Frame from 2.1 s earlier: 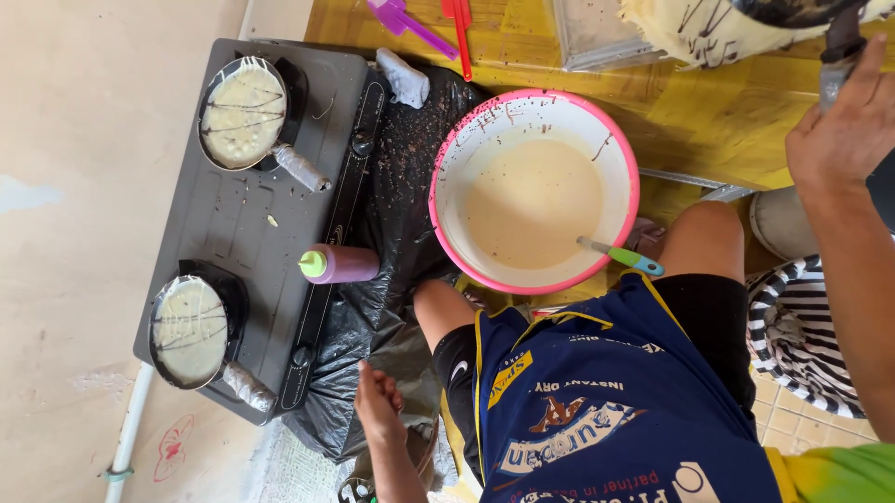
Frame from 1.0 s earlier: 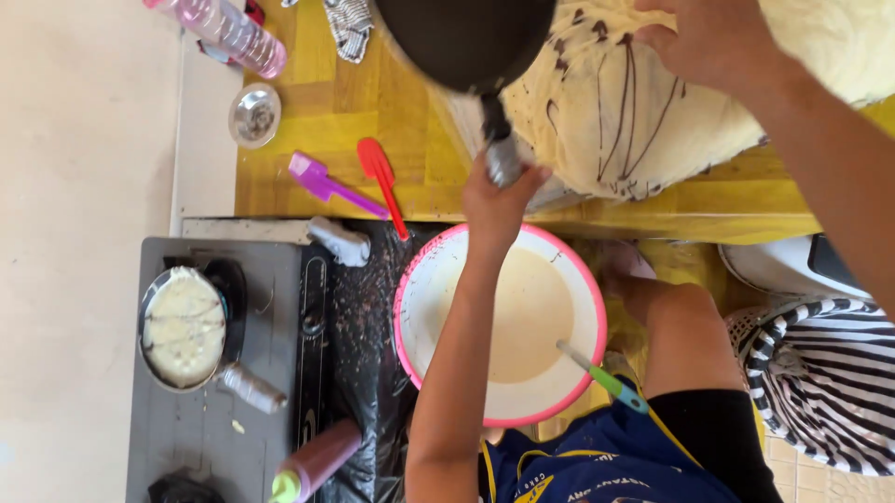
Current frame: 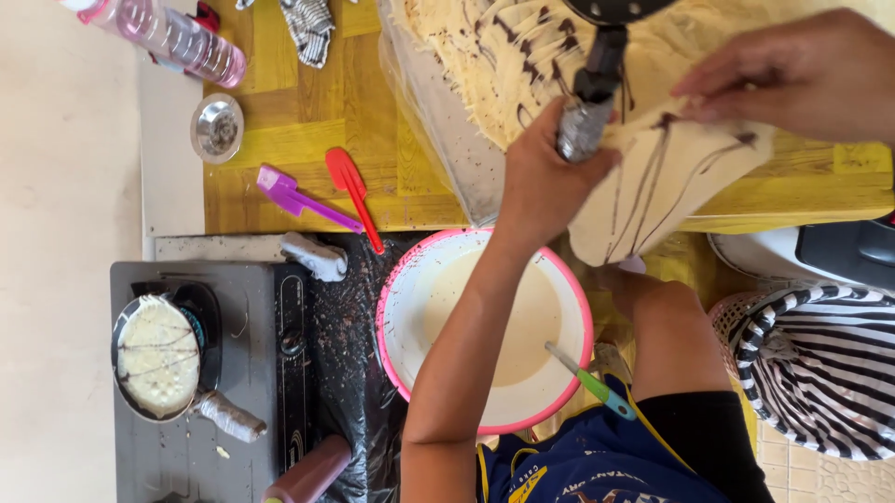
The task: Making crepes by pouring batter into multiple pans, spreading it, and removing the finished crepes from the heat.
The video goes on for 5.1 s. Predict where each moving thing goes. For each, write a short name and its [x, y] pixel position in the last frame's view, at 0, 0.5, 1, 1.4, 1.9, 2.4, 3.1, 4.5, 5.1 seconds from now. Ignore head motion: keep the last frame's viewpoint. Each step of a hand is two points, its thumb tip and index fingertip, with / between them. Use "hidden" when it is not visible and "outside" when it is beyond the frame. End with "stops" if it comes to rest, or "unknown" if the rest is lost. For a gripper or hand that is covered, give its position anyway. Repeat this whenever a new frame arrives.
black frying pan with wrapped handle: [613, 17] outside outside outside [448, 381] [518, 377] outside [447, 351] [419, 358]
purple squeeze bottle with green cap: [310, 472] [310, 472] [310, 472] [278, 480] [516, 417] [601, 365] outside outside outside
ladle with green handle: [587, 379] [587, 379] [587, 379] [587, 379] [587, 379] [587, 379] [587, 379] [560, 337] [470, 361]
crepe with chocolate stripes: [664, 182] [640, 147] [640, 147] [640, 147] hidden hidden hidden hidden hidden
left hand: [611, 160]/[603, 114] [588, 180]/[554, 139] outside outside [472, 502]/outside [531, 492]/[535, 496] outside [447, 437]/[456, 451] [421, 450]/[446, 462]
right hand: [708, 115]/[686, 92] [763, 137]/[726, 114] [419, 449]/[374, 391] [297, 495]/[296, 432] [525, 425]/[519, 357] [601, 375]/[621, 319] [329, 478]/[298, 439] [667, 324]/[647, 293] [597, 332]/[565, 308]

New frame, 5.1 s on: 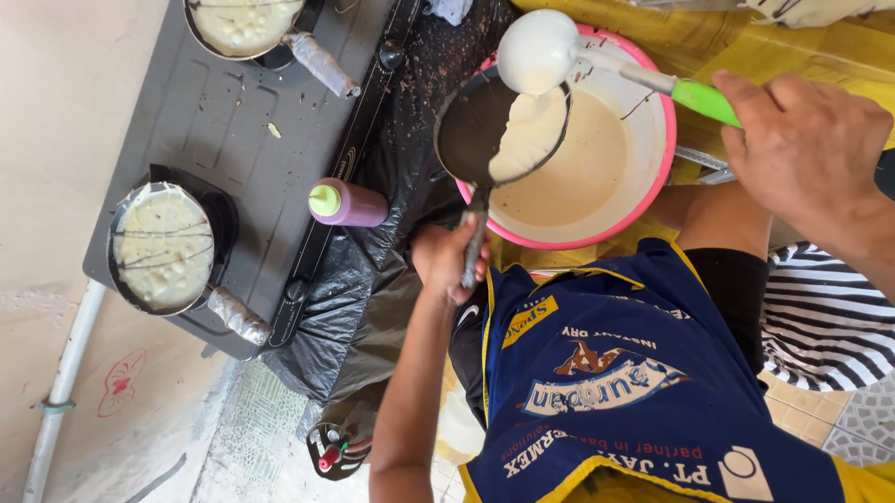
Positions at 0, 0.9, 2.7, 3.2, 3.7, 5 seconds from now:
black frying pan with wrapped handle: [501, 126] [583, 134] [648, 76] [633, 80] [641, 81] [624, 84]
ladle with green handle: [629, 73] [648, 101] [677, 86] [756, 34] [782, 28] [686, 114]
left hand: [470, 218]/[487, 239] [536, 186]/[538, 215] [598, 254]/[591, 250] [581, 252]/[576, 242] [579, 252]/[575, 244] [570, 240]/[567, 237]
right hand: [743, 114]/[731, 71] [755, 147]/[754, 102] [835, 142]/[823, 87] [887, 120]/[890, 74] [881, 125]/[889, 77] [815, 185]/[816, 146]

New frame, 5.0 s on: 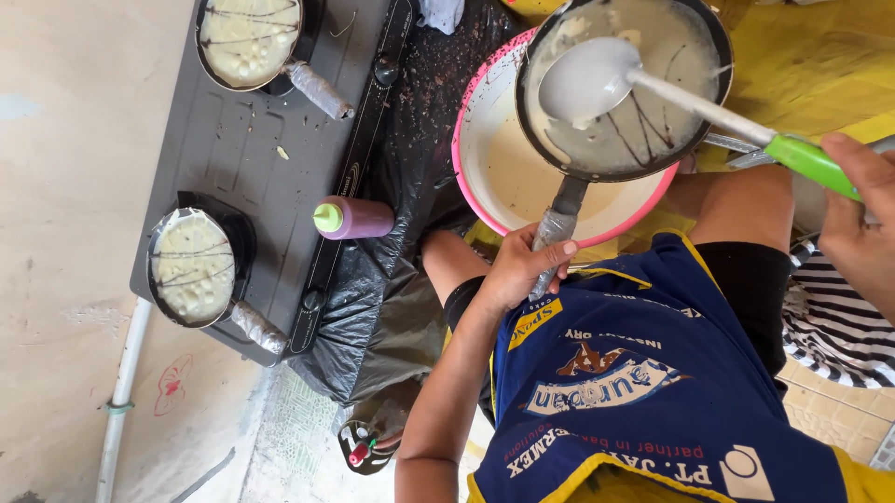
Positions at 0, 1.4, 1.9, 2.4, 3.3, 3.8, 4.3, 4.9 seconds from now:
black frying pan with wrapped handle: [624, 87] [591, 74] [567, 88] [520, 102] [531, 130] [501, 150] [494, 139] [443, 167]
black frying pan with wrapped handle: [249, 36] [249, 36] [249, 36] [249, 36] [249, 36] [249, 36] [249, 36] [197, 67]
ladle with green handle: [699, 109] hidden [778, 69] [641, 188] [645, 212] stops
crepe with chocolate stripes: [249, 36] [249, 36] [249, 36] [249, 36] hidden hidden hidden [194, 68]
left hand: [572, 247]/[571, 243] [546, 240]/[545, 238] [520, 228]/[520, 242] [480, 222]/[458, 240] [528, 236]/[529, 249] [515, 247]/[521, 265] [511, 241]/[515, 265] [468, 254]/[482, 257]

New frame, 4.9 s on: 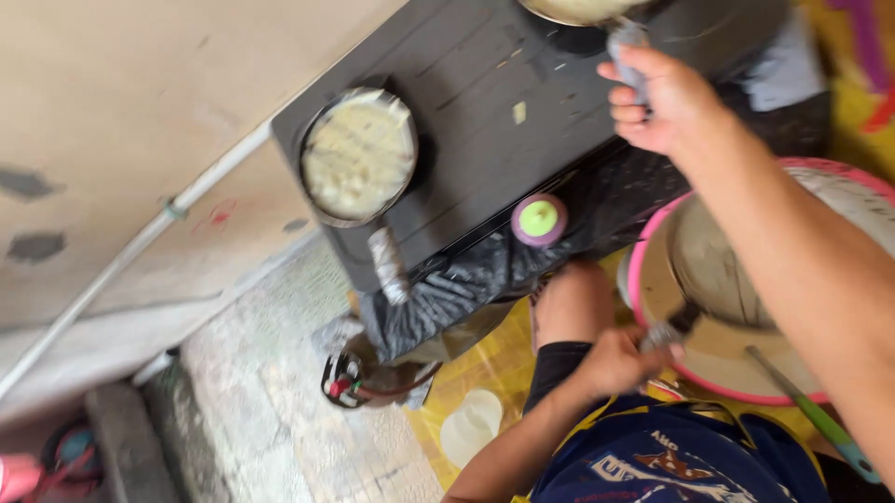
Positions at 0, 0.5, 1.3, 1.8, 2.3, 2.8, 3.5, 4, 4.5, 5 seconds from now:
black frying pan with wrapped handle: [727, 265] outside [605, 9] stops
black frying pan with wrapped handle: [585, 7] outside outside outside [863, 137] [370, 301] [805, 364] [836, 353] [399, 237] [716, 260]
purple squeeze bottle with green cap: [540, 221] [540, 221] [540, 221] [540, 221] [540, 221] [555, 223] outside outside [567, 212] [568, 216]
ladle with green handle: [808, 409] [808, 409] [808, 409] [808, 409] [808, 409] [808, 409] [808, 409] [808, 409] [808, 409] [813, 371]
crepe with chocolate stripes: [580, 6] outside hidden hidden hidden hidden hidden hidden hidden hidden
left hand: [675, 353]/[669, 356] [625, 82]/[638, 98] [657, 291]/[666, 324] [651, 314]/[661, 335] outside/[845, 338] [475, 416]/[466, 404] [698, 429]/[671, 438] [717, 418]/[695, 432] [502, 391]/[497, 374] [636, 376]/[621, 387]
right hand: [626, 49]/[610, 72] outside outside outside outside/[824, 359] [532, 252]/[574, 196] [856, 385]/outside [880, 450]/outside [552, 243]/[578, 193] [867, 398]/[866, 425]

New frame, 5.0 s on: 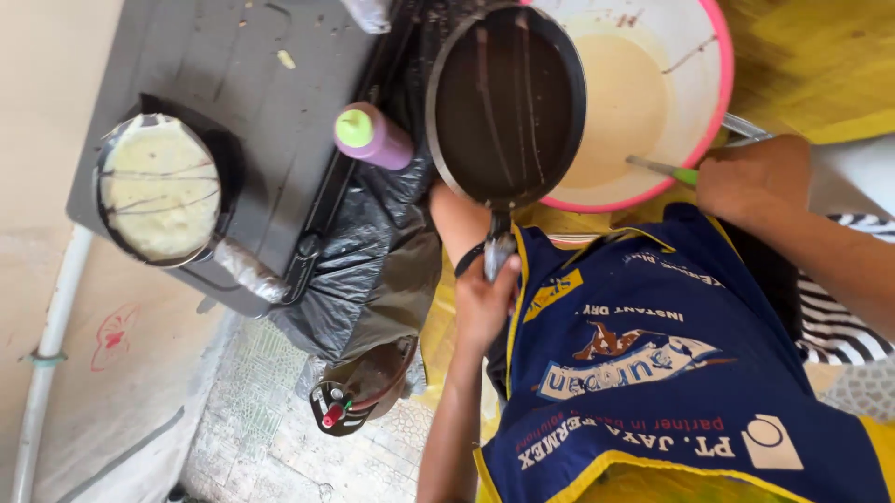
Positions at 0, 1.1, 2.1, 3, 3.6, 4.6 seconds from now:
black frying pan with wrapped handle: [506, 106] [602, 73] [649, 42] [739, 77] [793, 76] [716, 62]
ladle with green handle: [671, 172] [714, 94] [704, 85] [807, 38] [809, 51] [653, 176]
left hand: [514, 261]/[511, 278] [533, 166]/[534, 202] [570, 163]/[584, 202] [619, 233]/[613, 252] [638, 239]/[625, 259] [528, 206]/[499, 219]
right hand: [722, 171]/[733, 196] [829, 135]/[823, 95] [829, 152]/[829, 90] outside outside [693, 204]/[679, 186]

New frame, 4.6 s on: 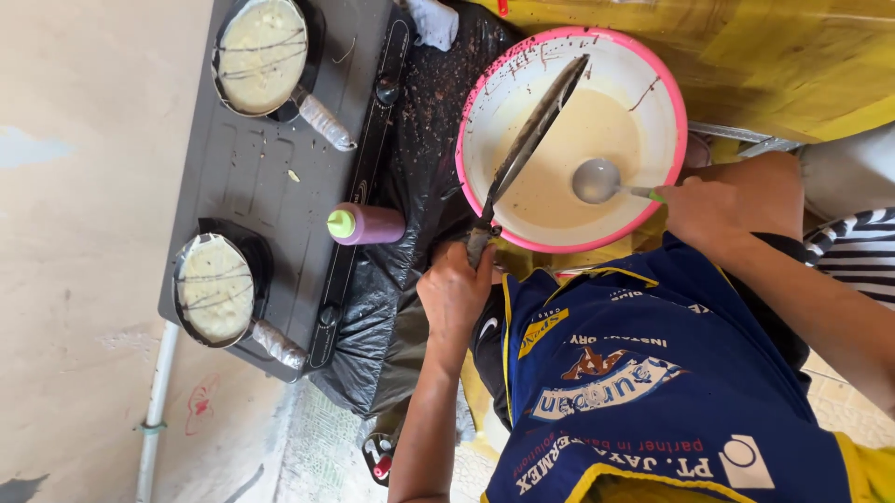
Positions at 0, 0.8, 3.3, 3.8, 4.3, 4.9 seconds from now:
black frying pan with wrapped handle: [540, 129] [556, 136] [224, 280] stops
black frying pan with wrapped handle: [215, 291] [215, 291] hidden outside [308, 204] [390, 244]
purple squeeze bottle with green cap: [366, 225] [366, 225] [366, 225] [366, 225] [366, 225] [422, 190]
ladle with green handle: [632, 190] [640, 217] [666, 224] stops
right hand: [675, 210]/[661, 195] [675, 228]/[667, 224] outside outside [447, 265]/[431, 259] [434, 189]/[429, 155]

